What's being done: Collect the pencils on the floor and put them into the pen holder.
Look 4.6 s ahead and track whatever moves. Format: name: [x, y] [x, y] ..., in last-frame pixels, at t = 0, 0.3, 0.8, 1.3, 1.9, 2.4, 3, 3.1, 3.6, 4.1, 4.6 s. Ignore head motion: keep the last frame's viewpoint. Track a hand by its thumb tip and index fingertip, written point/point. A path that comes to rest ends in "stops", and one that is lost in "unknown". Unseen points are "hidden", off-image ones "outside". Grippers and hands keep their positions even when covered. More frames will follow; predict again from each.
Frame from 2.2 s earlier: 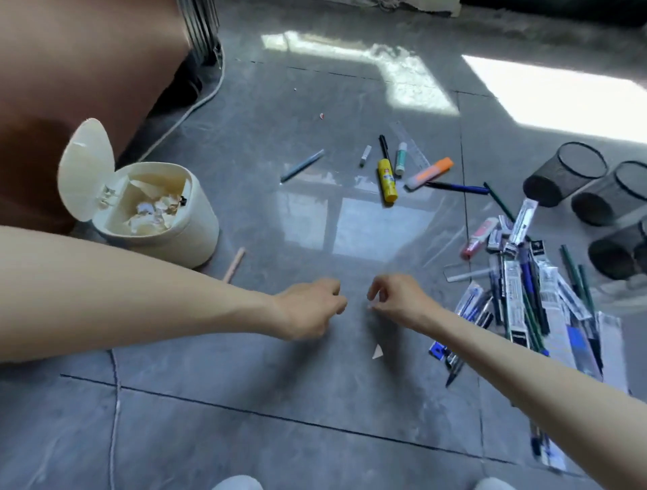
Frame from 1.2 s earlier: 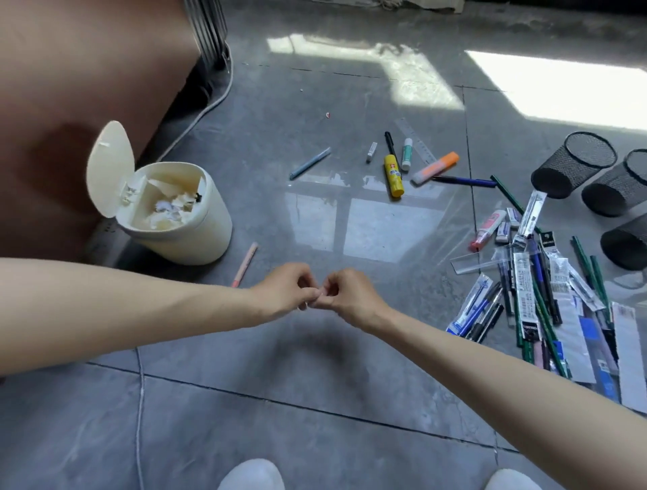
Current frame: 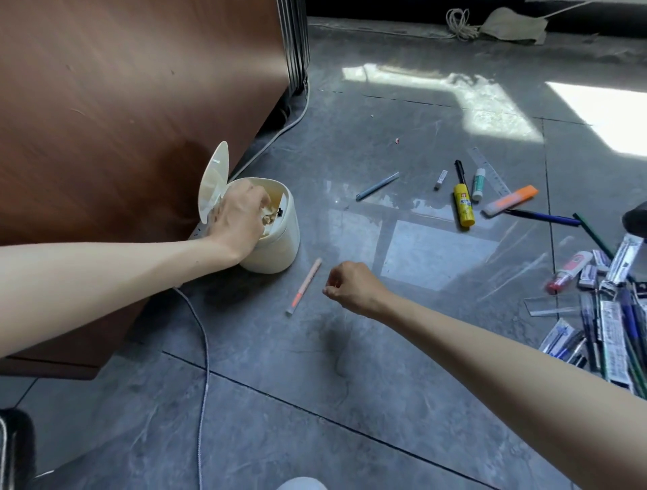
black mesh pen holder: outside outside outside outside outside outside [490, 230] [460, 237] [427, 249] [433, 254] [433, 254]
left hand: [254, 204]/[263, 201] [332, 195]/[356, 190] [489, 253]/[497, 258] [524, 243]/[527, 245] [517, 240]/[522, 237] [508, 240]/[515, 238] [485, 246]/[472, 239] [451, 250]/[442, 243] [420, 261]/[412, 252] [440, 281]/[466, 262] [578, 366]/[590, 358]
right hand: [326, 287]/[334, 293] [361, 269]/[366, 272] [617, 249]/[627, 254] outside outside outside [523, 270]/[491, 259] [502, 279]/[469, 267] [509, 308]/[488, 301] [594, 349]/[580, 340] [594, 358]/[605, 366]

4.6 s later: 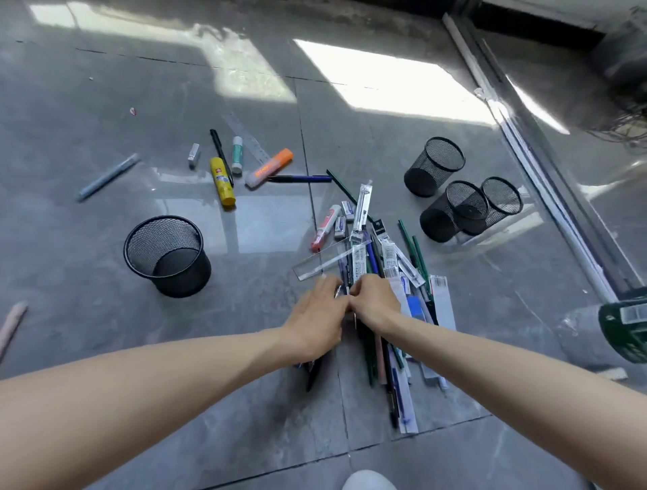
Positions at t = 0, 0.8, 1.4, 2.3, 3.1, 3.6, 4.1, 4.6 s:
bunch of green pencils: [382, 349] [382, 349] [382, 349] [433, 292] [418, 343] [375, 322] [404, 345] [401, 329]
left hand: [334, 316]/[344, 304] [329, 300]/[337, 293] [361, 297]/[374, 277] [383, 314]/[383, 314] [378, 336]/[372, 343] [339, 330]/[331, 330] [356, 323]/[337, 318] [374, 312]/[373, 329]
right hand: [349, 301]/[355, 306] [408, 254]/[424, 249] [385, 247]/[400, 257] [412, 274]/[405, 280] [384, 316]/[387, 330] [361, 334]/[377, 334] [370, 316]/[376, 329] [370, 281]/[370, 301]

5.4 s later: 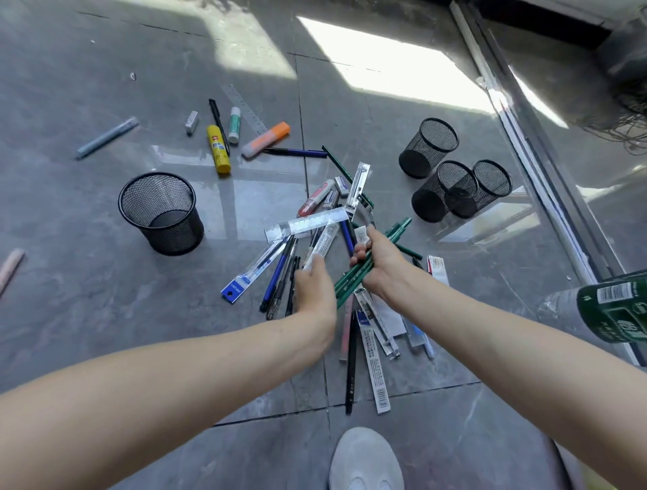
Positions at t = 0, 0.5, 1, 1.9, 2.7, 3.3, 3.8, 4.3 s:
bunch of green pencils: [370, 263] [409, 218] [400, 239] [401, 235] [372, 246] [364, 257] [357, 259] [336, 247]
left hand: [317, 254]/[327, 271] [327, 249]/[338, 248] [341, 229]/[352, 232] [346, 174]/[348, 177] [299, 241]/[296, 237] [301, 257]/[302, 251] [337, 265]/[343, 259] [334, 226]/[320, 224]
right hand: [364, 226]/[365, 242] [384, 224]/[395, 233] [397, 261]/[409, 259] [392, 248]/[400, 253] [355, 259]/[360, 256] [349, 267]/[353, 268] [330, 241]/[336, 263] [319, 242]/[313, 251]

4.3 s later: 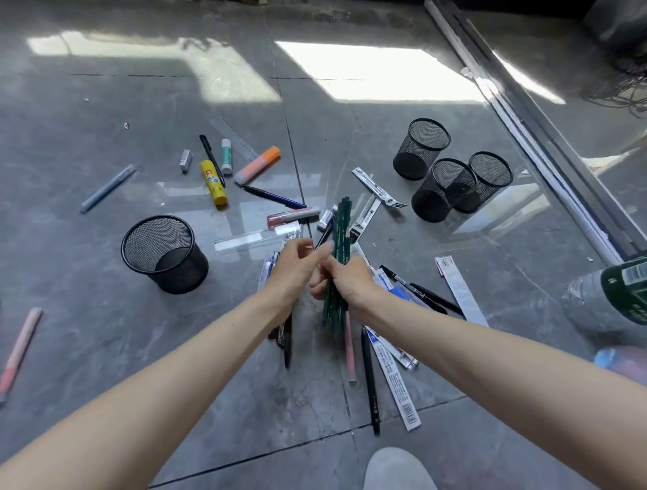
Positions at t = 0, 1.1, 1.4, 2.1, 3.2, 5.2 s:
black mesh pen holder: [165, 254] [165, 254] [165, 254] [165, 254] [165, 254] [103, 241]
bunch of green pencils: [339, 265] [328, 258] [324, 256] [207, 165] [135, 225] [2, 211]
left hand: [333, 245]/[320, 243] [349, 257]/[348, 252] [351, 256]/[345, 254] [231, 162]/[227, 188] [161, 218]/[151, 241] [22, 249]/[39, 245]
right hand: [321, 262]/[316, 271] [314, 274]/[314, 251] [318, 274]/[312, 252] [203, 196]/[209, 202] [151, 253]/[141, 246] [137, 252]/[116, 229]

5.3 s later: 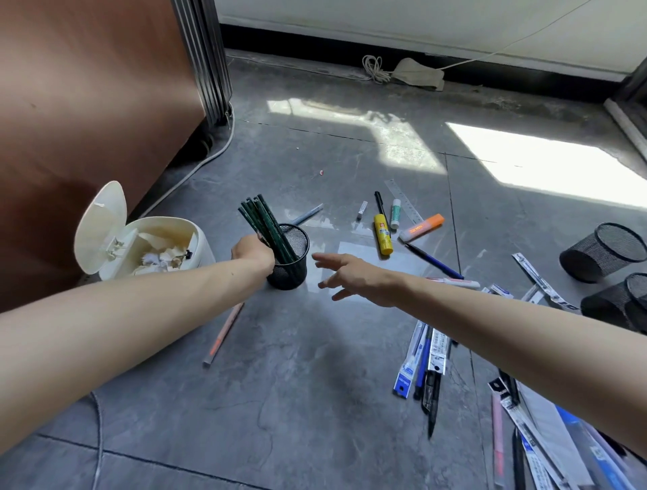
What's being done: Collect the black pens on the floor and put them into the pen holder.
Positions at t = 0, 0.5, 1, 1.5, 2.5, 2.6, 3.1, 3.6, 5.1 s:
black mesh pen holder: [286, 258] [279, 248] [274, 249] stops
black mesh pen holder: [617, 303] [617, 303] [617, 303] [641, 301] [389, 288] [380, 292] [381, 318] stops
translucent gray-blue pen: [306, 215] [306, 215] [306, 215] [306, 215] [306, 215] [306, 215] [306, 215] [307, 214] [301, 279]
black pen: [379, 204] [379, 204] [379, 204] [379, 204] [379, 204] [379, 204] [379, 204] [379, 204] [422, 253]
left hand: [251, 255]/[254, 249] [299, 263]/[296, 250] [450, 275]/[452, 279] [520, 301]/[515, 308] [363, 279]/[369, 279] [351, 284]/[359, 285] [354, 240]/[350, 253] [311, 221]/[304, 209] [297, 281]/[293, 284]
right hand: [328, 283]/[311, 256] [337, 278]/[325, 265] [515, 272]/[519, 268] [603, 310]/[609, 309] [405, 318]/[400, 318] [398, 320]/[394, 321] [414, 257]/[403, 266] [390, 239]/[384, 234] [421, 265]/[430, 261]

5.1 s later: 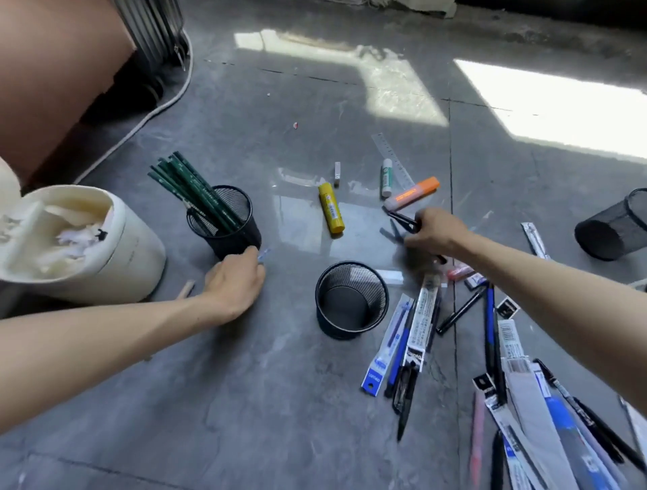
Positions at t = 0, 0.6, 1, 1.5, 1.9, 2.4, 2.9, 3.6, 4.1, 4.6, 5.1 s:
translucent gray-blue pen: [258, 259] [180, 277] [156, 306] [175, 335] [243, 289] [383, 283] [400, 254] [406, 281] [379, 288] [376, 330] [360, 342]
translucent pink pen: [184, 293] [156, 304] [136, 311] [169, 333] [254, 307] [388, 315] [413, 237] [427, 265] [398, 274] hidden hidden
black pen: [409, 224] [396, 232] [402, 242] [406, 255] [422, 260] [470, 278] [489, 279] [453, 302] [453, 274] [411, 334] [397, 339]
dark blue pen: [412, 230] [397, 241] [399, 255] [399, 269] [416, 275] [480, 303] [501, 295] [443, 314] [392, 306] [387, 351] [373, 366]
left hand: [253, 261]/[249, 265] [169, 298]/[161, 288] [150, 326]/[133, 307] [156, 333]/[156, 327] [266, 269]/[263, 287] [413, 279]/[412, 303] [394, 220]/[420, 252] [463, 281]/[448, 286] [403, 281]/[401, 285] [432, 301]/[416, 328] [417, 319]/[424, 336]
right hand: [405, 240]/[417, 236] [372, 229]/[373, 244] [371, 242]/[372, 256] [370, 232]/[368, 257] [388, 240]/[381, 243] [415, 269]/[435, 278] [445, 238]/[438, 240] [443, 254]/[400, 255] [445, 276]/[453, 282] [453, 320]/[411, 313] [437, 320]/[353, 269]

